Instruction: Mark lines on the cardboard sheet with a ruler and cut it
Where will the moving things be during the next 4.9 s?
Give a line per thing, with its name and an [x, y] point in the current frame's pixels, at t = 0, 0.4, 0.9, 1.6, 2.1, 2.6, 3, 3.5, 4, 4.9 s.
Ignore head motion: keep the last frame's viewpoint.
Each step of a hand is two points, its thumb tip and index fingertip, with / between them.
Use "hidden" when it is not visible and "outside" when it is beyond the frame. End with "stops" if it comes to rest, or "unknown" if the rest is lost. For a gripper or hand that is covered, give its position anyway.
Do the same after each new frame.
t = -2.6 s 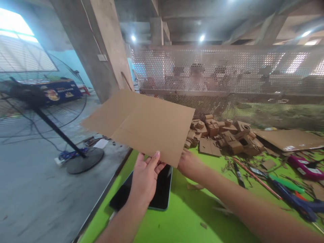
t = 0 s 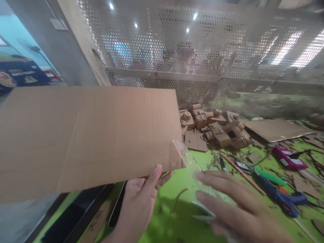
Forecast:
large brown cardboard sheet: [91, 138] [116, 144] [133, 139] [148, 142] [150, 131] [167, 132] [173, 127] [182, 126] [169, 136] [174, 193]
clear plastic ruler: [202, 182] [168, 186] [176, 205] [181, 211] [176, 213] [166, 208] [155, 197] [152, 194] [165, 205] [117, 226]
scissors with red and yellow handles: [213, 216] [213, 216] [213, 216] [213, 216] [213, 216] [213, 216] [213, 216] [213, 216] [213, 216] [264, 216]
left hand: [163, 167]/[160, 162] [168, 167]/[166, 164] [184, 185]/[182, 181] [189, 189]/[190, 180] [188, 185]/[185, 179] [178, 176]/[171, 169] [165, 164]/[154, 160] [159, 161]/[151, 151] [164, 165]/[162, 159] [139, 176]/[131, 160]
right hand: [210, 229]/[202, 198] [183, 233]/[167, 220] [197, 170]/[198, 181] [191, 177]/[193, 191] [193, 174]/[196, 193] [201, 170]/[207, 193] [208, 171]/[214, 194] [232, 169]/[220, 167] [207, 164]/[207, 175] [258, 218]/[257, 213]

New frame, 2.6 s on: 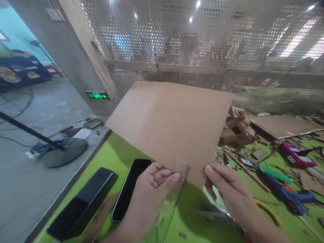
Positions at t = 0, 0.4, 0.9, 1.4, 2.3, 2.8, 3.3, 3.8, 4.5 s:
large brown cardboard sheet: [170, 127] [176, 122] [186, 121] [172, 132] [176, 189] [192, 194] [195, 191] [202, 195] [200, 222]
clear plastic ruler: [169, 204] [158, 193] [154, 190] [168, 201] [120, 219] [144, 220] [151, 215] [171, 221] outside
scissors with red and yellow handles: [238, 219] [238, 219] [238, 219] [238, 219] [268, 212] stops
pink pencil: [247, 170] [247, 170] [247, 170] [247, 170] [247, 170] [242, 163] [235, 160] [224, 177] [198, 215]
left hand: [181, 172]/[174, 165] [167, 160]/[156, 156] [162, 158]/[153, 147] [167, 161]/[165, 155] [141, 172]/[133, 155] [159, 189]/[152, 165] [158, 179]/[156, 161] [170, 196]/[167, 170] [168, 220]/[167, 187]
right hand: [205, 167]/[211, 191] [213, 168]/[218, 192] [239, 166]/[226, 164] [212, 161]/[212, 173] [262, 215]/[261, 210] [251, 173]/[244, 168] [245, 169]/[240, 162] unknown

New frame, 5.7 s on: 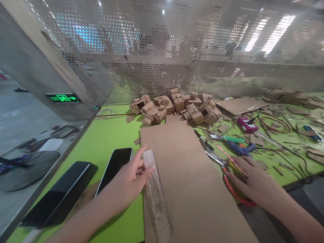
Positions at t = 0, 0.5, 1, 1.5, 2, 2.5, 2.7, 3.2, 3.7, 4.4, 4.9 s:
large brown cardboard sheet: [185, 186] [185, 186] [177, 185] [177, 181] [172, 179] [171, 180] [170, 177] [179, 171] [173, 169] [175, 176] [187, 173]
clear plastic ruler: [157, 194] [152, 190] [135, 174] [119, 180] [147, 190] [164, 184] [165, 185] [175, 181] [174, 177] stops
scissors with red and yellow handles: [228, 167] [234, 158] stops
pink pencil: [230, 159] [239, 151] [176, 162] [184, 160] [181, 158] [177, 143] [170, 146] [172, 136] [179, 123] [187, 134] [206, 140]
left hand: [154, 166]/[148, 147] [151, 164]/[146, 145] [133, 148]/[124, 132] [115, 146]/[111, 130] [148, 162]/[142, 143] [164, 167]/[160, 150] [165, 178]/[158, 157] [157, 158]/[160, 149] [150, 152]/[148, 140] [155, 160]/[152, 144] [164, 163]/[153, 148]
right hand: [228, 171]/[228, 161] [236, 161]/[234, 148] [193, 174]/[179, 159] [202, 175]/[188, 160] [198, 177]/[185, 160] [190, 160]/[173, 144] [172, 163]/[167, 142] [174, 150]/[170, 134] [181, 130]/[179, 132] [193, 143]/[190, 136] [208, 156]/[205, 149]

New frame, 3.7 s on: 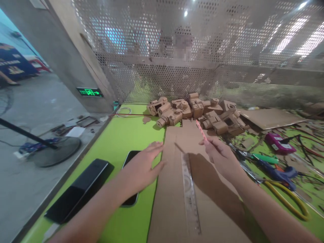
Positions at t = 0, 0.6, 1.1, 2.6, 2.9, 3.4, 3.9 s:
large brown cardboard sheet: [192, 186] [193, 194] [207, 193] [103, 211] [110, 187] [142, 140] [151, 111]
clear plastic ruler: [190, 192] [190, 192] [190, 192] [182, 154] [174, 172] [177, 179] [189, 182]
pink pencil: [202, 134] [208, 145] [228, 156] [287, 191] stops
left hand: [168, 161]/[165, 146] [172, 170]/[168, 150] [183, 177]/[169, 155] [188, 123]/[193, 108] [178, 119]/[185, 109] [172, 97]/[191, 84] unknown
right hand: [204, 142]/[200, 143] [214, 157]/[210, 148] [230, 176]/[226, 166] [189, 150]/[189, 127] [184, 164]/[180, 156] [190, 181]/[185, 170] [234, 126]/[231, 130]

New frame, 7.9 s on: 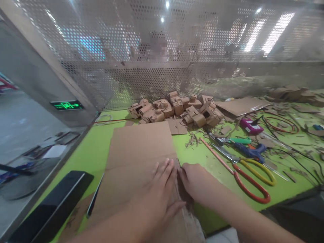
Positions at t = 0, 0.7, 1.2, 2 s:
scissors with red and yellow handles: [239, 164] [239, 164] [241, 164] [276, 171]
left hand: [183, 201]/[176, 169] [179, 196]/[176, 166] stops
right hand: [180, 170]/[183, 182] [199, 190]/[189, 176] [245, 172]/[245, 156] [266, 181]/[293, 146]

